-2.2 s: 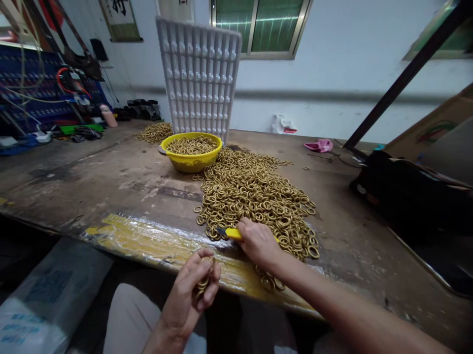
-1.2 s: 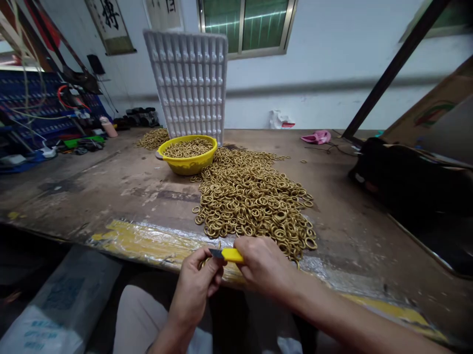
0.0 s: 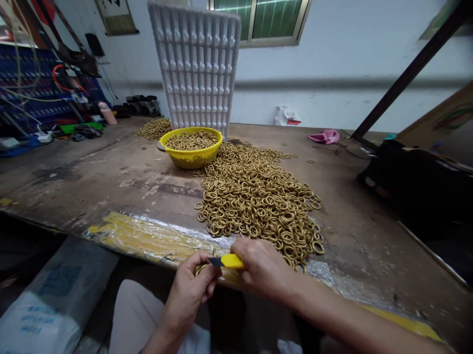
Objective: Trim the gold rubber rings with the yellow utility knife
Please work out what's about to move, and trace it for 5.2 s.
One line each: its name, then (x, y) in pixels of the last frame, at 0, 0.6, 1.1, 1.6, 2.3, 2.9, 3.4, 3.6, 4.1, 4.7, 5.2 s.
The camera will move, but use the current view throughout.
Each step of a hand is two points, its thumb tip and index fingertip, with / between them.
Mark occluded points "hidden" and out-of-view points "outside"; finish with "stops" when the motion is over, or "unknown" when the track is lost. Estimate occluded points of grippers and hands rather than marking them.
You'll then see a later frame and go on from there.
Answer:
yellow utility knife: (232, 261) (246, 224) (227, 238) (227, 232) (253, 221) (241, 242) (237, 249) (237, 249) (239, 249) (267, 210) (256, 238)
handful of gold rubber rings: (201, 268) (206, 291) (201, 286) (216, 286) (217, 269) (212, 262) (209, 257) (210, 258) (209, 260) (213, 265) (214, 264)
left hand: (218, 261)/(215, 270) (221, 288)/(213, 297) (206, 260)/(217, 259) (226, 263)/(229, 261) (224, 240)/(224, 237) (228, 248)/(224, 249) (228, 248)/(225, 244) (229, 248)/(225, 246) (229, 250)/(226, 248) (232, 257)/(226, 257) (228, 256)/(224, 262)
right hand: (244, 265)/(237, 263) (255, 229)/(249, 229) (233, 234)/(230, 235) (236, 233)/(232, 234) (234, 232)/(240, 238) (243, 246)/(241, 250) (251, 246)/(245, 251) (249, 245)/(245, 249) (247, 240)/(247, 247) (276, 215)/(272, 218) (234, 245)/(237, 248)

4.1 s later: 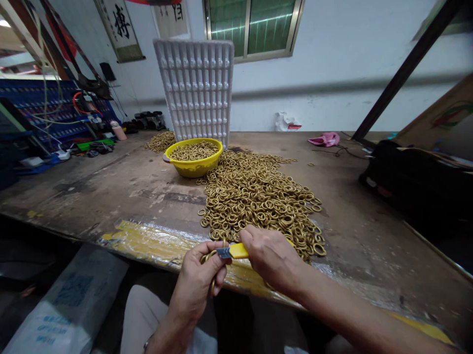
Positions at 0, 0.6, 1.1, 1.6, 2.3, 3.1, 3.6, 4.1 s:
yellow utility knife: (239, 251) (265, 213) (252, 238) (246, 245) (245, 244) (233, 264) (236, 229) (234, 236)
handful of gold rubber rings: (210, 260) (214, 264) (214, 264) (205, 281) (214, 278) (204, 275) (221, 306) hidden
left hand: (228, 250)/(226, 249) (230, 256)/(226, 258) (227, 256)/(224, 263) (220, 255)/(220, 252) (231, 266)/(232, 277) (218, 263)/(219, 270) (234, 311)/(230, 322) (216, 276)/(218, 270)
right hand: (246, 242)/(246, 249) (273, 218)/(269, 221) (231, 245)/(236, 249) (235, 258)/(230, 255) (227, 259)/(234, 267) (242, 267)/(237, 268) (238, 231)/(240, 235) (226, 243)/(228, 248)

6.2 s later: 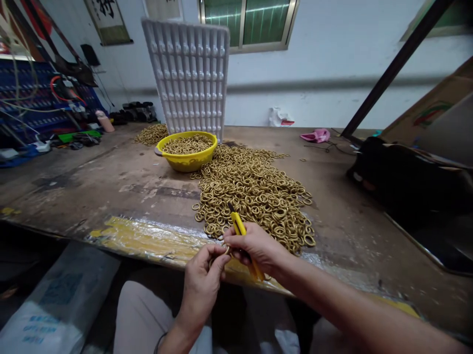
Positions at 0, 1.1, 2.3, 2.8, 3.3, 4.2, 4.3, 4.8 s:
yellow utility knife: (242, 234) (220, 231) (238, 234) (227, 249) (229, 246) (246, 227) (245, 228) (231, 254)
handful of gold rubber rings: (216, 258) (197, 282) (211, 272) (205, 259) (205, 255) (212, 269) (214, 270) (207, 257)
left hand: (227, 255)/(224, 255) (202, 257)/(207, 261) (219, 250)/(219, 254) (215, 249)/(215, 253) (214, 249)/(215, 257) (220, 256)/(222, 250) (222, 255)/(224, 257) (218, 254)/(217, 264)
right hand: (224, 240)/(227, 240) (225, 234)/(223, 232) (224, 243)/(224, 245) (239, 249)/(232, 249) (242, 239)/(237, 240) (232, 247)/(230, 251) (229, 247)/(228, 250) (243, 256)/(233, 257)

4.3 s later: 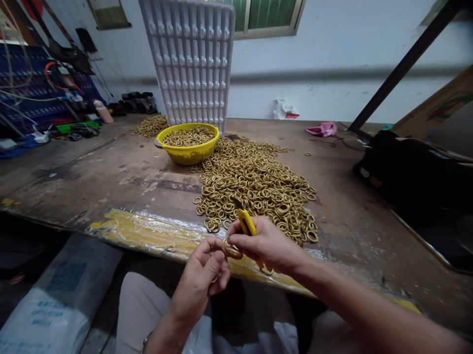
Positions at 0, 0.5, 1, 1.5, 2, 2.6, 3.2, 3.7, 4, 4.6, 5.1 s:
yellow utility knife: (248, 223) (232, 248) (252, 212) (224, 228) (236, 235) (227, 253) (250, 203) (250, 211) (250, 219) (233, 244) (256, 200)
handful of gold rubber rings: (216, 265) (208, 252) (218, 276) (193, 275) (205, 279) (200, 260) (202, 281) (215, 267) (219, 261) (206, 251) (206, 261)
left hand: (223, 251)/(226, 252) (219, 249)/(218, 259) (228, 279)/(225, 283) (196, 250)/(204, 262) (216, 254)/(223, 261) (212, 254)/(213, 256) (212, 256)/(209, 272) (223, 241)/(224, 238) (229, 242)/(230, 243) (221, 243)/(222, 251) (220, 258)/(221, 275)
right hand: (231, 242)/(230, 245) (245, 251)/(235, 252) (260, 220)/(255, 222) (235, 230)/(231, 231) (231, 252)/(232, 258) (238, 253)/(233, 256) (250, 210)/(253, 211) (238, 225)/(241, 230) (233, 237)/(235, 239) (243, 241)/(238, 245) (262, 205)/(260, 206)

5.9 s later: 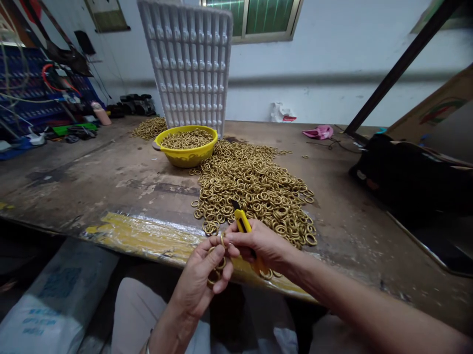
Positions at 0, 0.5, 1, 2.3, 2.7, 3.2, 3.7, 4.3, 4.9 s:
yellow utility knife: (245, 227) (230, 247) (259, 206) (249, 239) (242, 233) (230, 252) (250, 217) (241, 217) (241, 235)
handful of gold rubber rings: (216, 267) (204, 256) (207, 268) (215, 261) (212, 261) (203, 259) (209, 278) (216, 262) (221, 249)
left hand: (226, 244)/(229, 245) (218, 246)/(220, 254) (222, 264)/(220, 279) (228, 259)/(227, 252) (225, 256)/(227, 262) (217, 253)/(219, 255) (226, 276)/(219, 298) (220, 264)/(221, 261) (221, 254)/(223, 260)
right hand: (224, 237)/(228, 239) (243, 247)/(235, 248) (262, 212)/(260, 215) (230, 241)/(236, 249) (222, 241)/(231, 258) (242, 254)/(238, 255) (256, 225)/(255, 227) (242, 223)/(244, 227) (227, 245)/(232, 254)

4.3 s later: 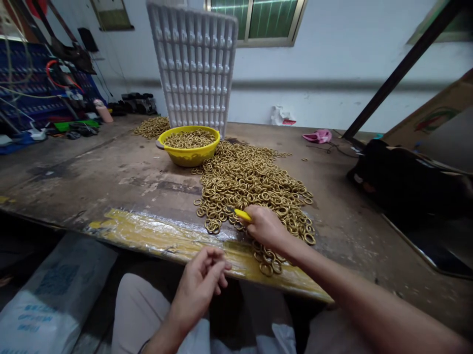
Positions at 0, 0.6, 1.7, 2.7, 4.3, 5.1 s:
yellow utility knife: (243, 215) (244, 232) (254, 203) (257, 227) (238, 209) (276, 196)
handful of gold rubber rings: (221, 257) (226, 244) (218, 244) (235, 246) hidden hidden
left hand: (224, 259)/(225, 257) (226, 248)/(228, 254) (218, 243)/(219, 242) (236, 247)/(235, 242) unknown
right hand: (245, 221)/(246, 226) (232, 241)/(236, 249) (255, 209)/(260, 207) (241, 239)/(248, 246) (243, 214)/(239, 215) (285, 202)/(279, 197)

